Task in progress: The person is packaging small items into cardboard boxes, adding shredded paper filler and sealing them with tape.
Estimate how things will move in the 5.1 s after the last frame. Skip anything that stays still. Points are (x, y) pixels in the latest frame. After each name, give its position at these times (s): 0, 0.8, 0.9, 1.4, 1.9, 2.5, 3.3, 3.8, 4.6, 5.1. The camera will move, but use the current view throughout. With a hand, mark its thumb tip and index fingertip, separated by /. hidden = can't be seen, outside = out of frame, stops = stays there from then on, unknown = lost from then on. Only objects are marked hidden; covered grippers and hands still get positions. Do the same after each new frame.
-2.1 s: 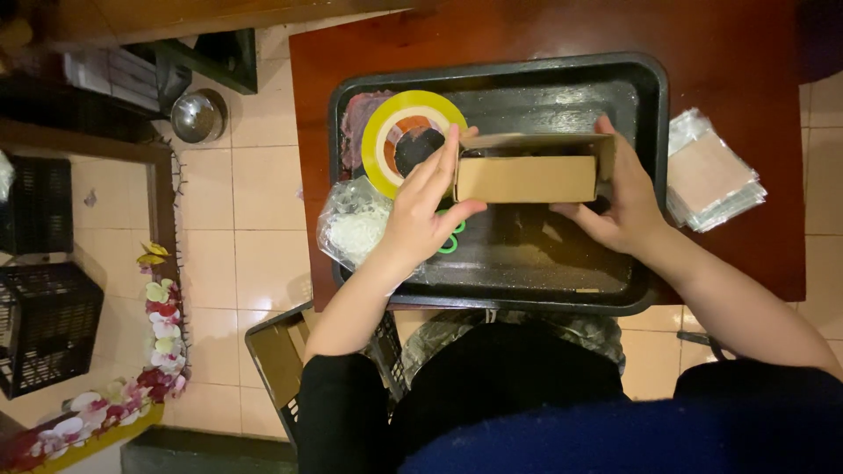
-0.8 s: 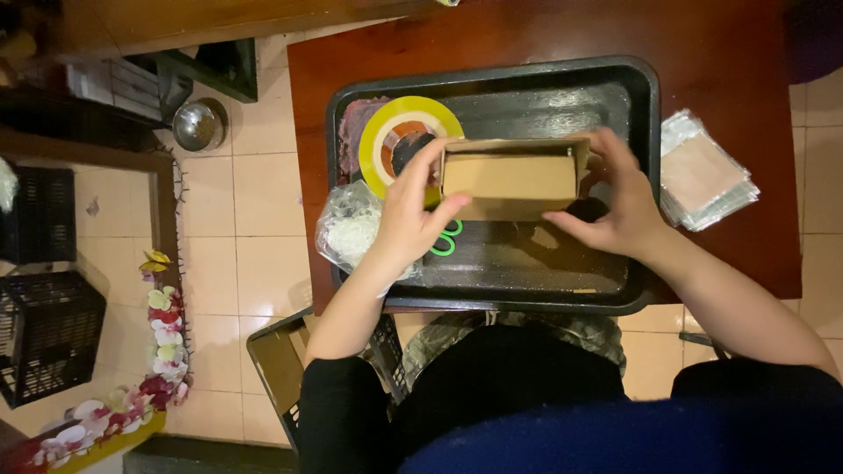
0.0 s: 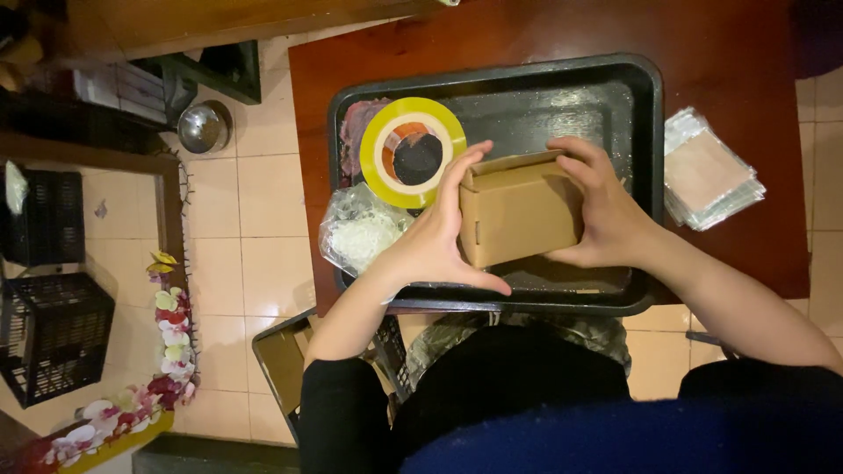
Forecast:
small brown cardboard box: (522, 208) (514, 206) (512, 209) (513, 185) (526, 184) (545, 188) (541, 197) (536, 167) (555, 138) (566, 124)
yellow packing tape roll: (412, 153) (412, 153) (412, 153) (412, 153) (412, 153) (412, 153) (412, 153) (412, 153) (413, 148) (430, 129)
left hand: (509, 283)/(479, 152) (511, 266)/(483, 166) (509, 263)/(476, 162) (499, 260)/(457, 150) (498, 233)/(494, 180) (493, 240)/(462, 134) (495, 253)/(476, 140) (482, 212)/(458, 131) (460, 194)/(435, 156) (406, 137)/(427, 124)
right hand: (537, 251)/(556, 165) (540, 247)/(562, 154) (544, 240)/(560, 151) (549, 216)/(581, 191) (553, 212)/(571, 161) (558, 239)/(603, 130) (555, 243)/(583, 133) (566, 205)/(583, 122) (570, 184)/(590, 101) (568, 174)/(587, 92)

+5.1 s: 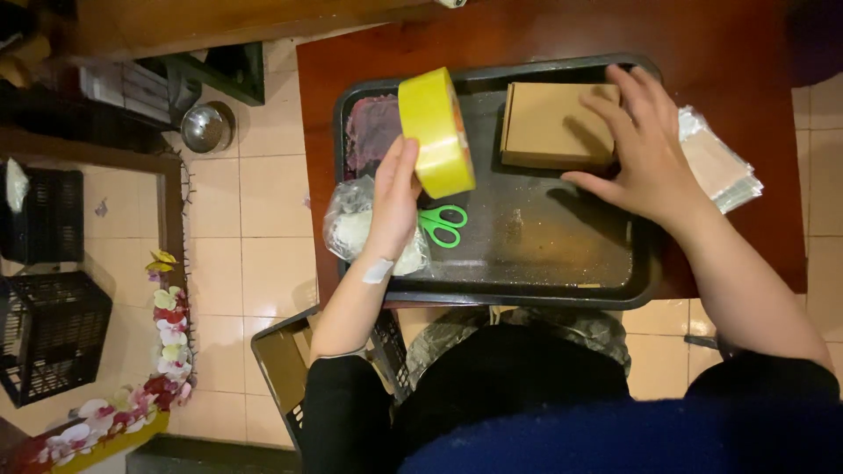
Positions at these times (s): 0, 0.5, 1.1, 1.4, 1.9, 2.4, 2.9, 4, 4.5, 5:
yellow packing tape roll: (436, 133) (447, 151) (485, 154) (485, 156) (500, 159) (497, 146) (496, 147) (482, 189) (495, 202) (479, 197)
left hand: (413, 142)/(433, 130) (399, 134)/(434, 123) (477, 198)/(474, 156) (469, 186)/(461, 141) (475, 194)/(428, 118) (492, 208)/(473, 130) (480, 192)/(468, 133) (420, 183)/(433, 133) (464, 205)/(468, 154) (477, 232)/(459, 183)
right hand: (569, 179)/(588, 100) (494, 210)/(490, 163) (520, 193)/(525, 146) (517, 203)/(530, 144) (533, 193)/(544, 141) (515, 210)/(532, 126) (530, 191)/(528, 130) (522, 228)/(531, 139) (513, 257)/(529, 192) (524, 213)/(519, 175)

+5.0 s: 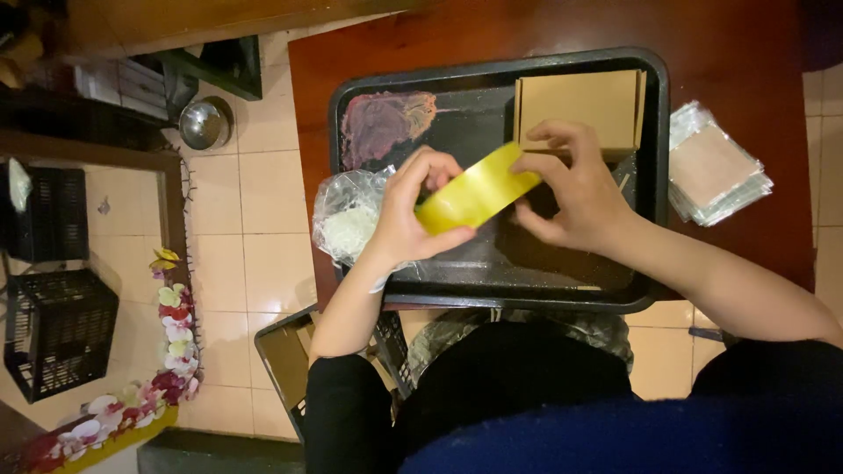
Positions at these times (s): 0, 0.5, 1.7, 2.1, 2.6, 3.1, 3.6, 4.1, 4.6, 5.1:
yellow packing tape roll: (477, 191) (509, 215) (520, 216) (522, 223) (523, 226) (525, 223) (500, 227) (484, 196) stops
left hand: (475, 225)/(455, 175) (506, 234)/(476, 152) (507, 236)/(503, 159) (498, 235)/(498, 183) (499, 240)/(501, 187) (499, 240)/(491, 196) (494, 258)/(493, 198) (493, 243)/(478, 179) stops
right hand: (523, 204)/(519, 165) (525, 224)/(512, 175) (548, 222)/(533, 191) (548, 240)/(537, 216) (550, 244)/(531, 222) (539, 214)/(551, 184) (528, 228)/(540, 202) (525, 209)/(533, 198) (535, 204)/(537, 196) (534, 226)/(543, 197)

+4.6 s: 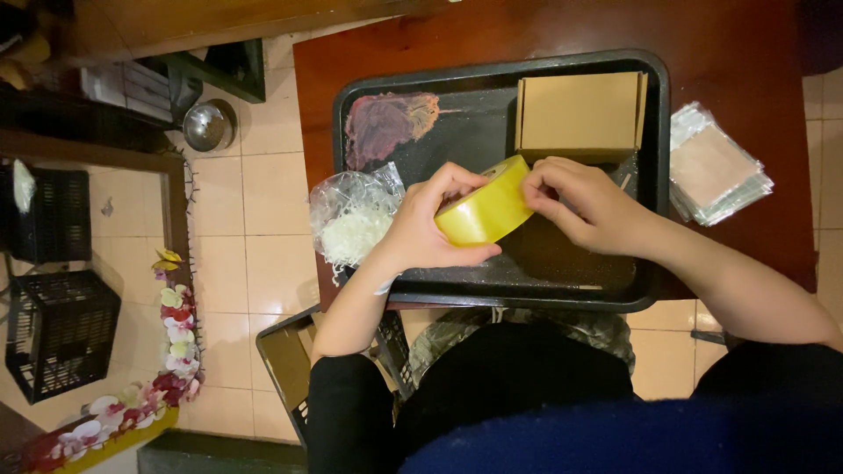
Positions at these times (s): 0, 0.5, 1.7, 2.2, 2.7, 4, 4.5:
yellow packing tape roll: (483, 201) (486, 200) (492, 213) (492, 211) (489, 209) (444, 121) (452, 133)
left hand: (494, 249)/(482, 185) (493, 248)/(482, 184) (490, 259)/(491, 196) (490, 254)/(493, 194) (484, 245)/(482, 188) (471, 188)/(470, 139) (471, 201)/(482, 151)
right hand: (534, 206)/(537, 199) (534, 229)/(543, 200) (538, 204)/(548, 210) (543, 187)/(555, 209) (550, 170)/(554, 194) (536, 160)/(529, 126) (538, 151)/(530, 120)

